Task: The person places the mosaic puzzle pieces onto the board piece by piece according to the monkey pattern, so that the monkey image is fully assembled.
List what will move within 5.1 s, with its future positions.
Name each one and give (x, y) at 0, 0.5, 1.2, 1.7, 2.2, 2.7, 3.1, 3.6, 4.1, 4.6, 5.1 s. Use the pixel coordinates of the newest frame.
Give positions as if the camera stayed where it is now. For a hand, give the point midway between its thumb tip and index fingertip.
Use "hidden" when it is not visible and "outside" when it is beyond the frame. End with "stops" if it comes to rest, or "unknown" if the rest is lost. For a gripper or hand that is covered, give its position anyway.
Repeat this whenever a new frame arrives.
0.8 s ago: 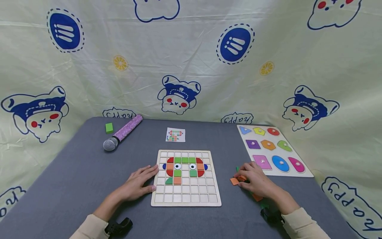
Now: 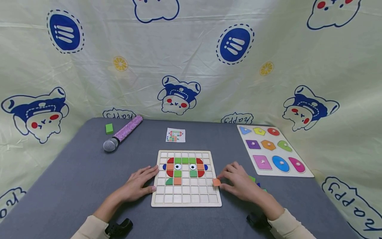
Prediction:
orange square tile: (216, 182) (196, 182) (186, 181) stops
light green square tile: (252, 179) (252, 179) (252, 179) (252, 179) (252, 179) (252, 179) (252, 179) (252, 179) (251, 179) (251, 179) (245, 178)
right hand: (224, 182) (205, 181) (196, 180) (195, 180) (197, 179) (210, 177) (232, 175) (253, 178) (258, 181) (259, 181) (252, 179)

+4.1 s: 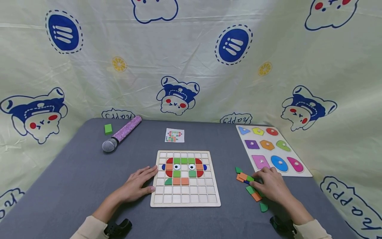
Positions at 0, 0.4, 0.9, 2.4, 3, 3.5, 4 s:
light green square tile: (250, 179) (250, 179) (244, 178) (170, 190) stops
right hand: (257, 180) (258, 180) (251, 179) (179, 188) (177, 189) (184, 184) (213, 180)

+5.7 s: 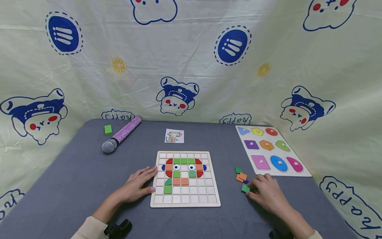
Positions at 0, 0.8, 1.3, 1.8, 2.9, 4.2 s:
green square tile: (245, 189) (198, 189) (180, 190) (176, 190) stops
right hand: (252, 190) (206, 189) (189, 189) (186, 188) (210, 179) (251, 177)

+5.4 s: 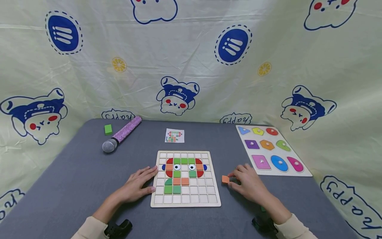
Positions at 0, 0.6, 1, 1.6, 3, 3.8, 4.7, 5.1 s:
orange square tile: (226, 179) (194, 188) (187, 189) stops
green quarter-circle tile: (239, 170) (239, 170) (239, 170) (239, 170) (239, 170) (239, 170) (235, 171) (221, 178)
right hand: (234, 180) (204, 187) (196, 187) (195, 187) (235, 168) (243, 168) (240, 170) (226, 177)

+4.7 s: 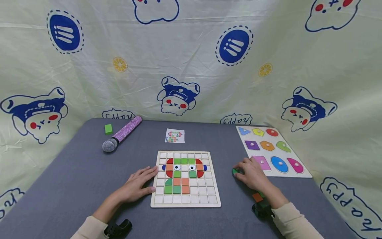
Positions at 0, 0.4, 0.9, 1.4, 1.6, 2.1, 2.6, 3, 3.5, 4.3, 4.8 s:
green quarter-circle tile: (235, 172) (221, 178) (203, 188) (194, 189) stops
right hand: (240, 171) (226, 178) (207, 187) (200, 188) (200, 188) (199, 189) (199, 189) (200, 189) (221, 183) (246, 179) (250, 179)

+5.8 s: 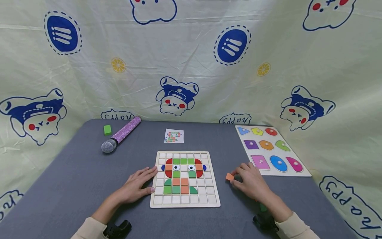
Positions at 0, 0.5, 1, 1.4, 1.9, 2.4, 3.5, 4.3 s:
orange square tile: (230, 177) (202, 184) (181, 193) (172, 197) (168, 198) stops
right hand: (237, 178) (210, 184) (189, 192) (181, 195) (177, 197) (175, 198) (227, 186) (261, 191)

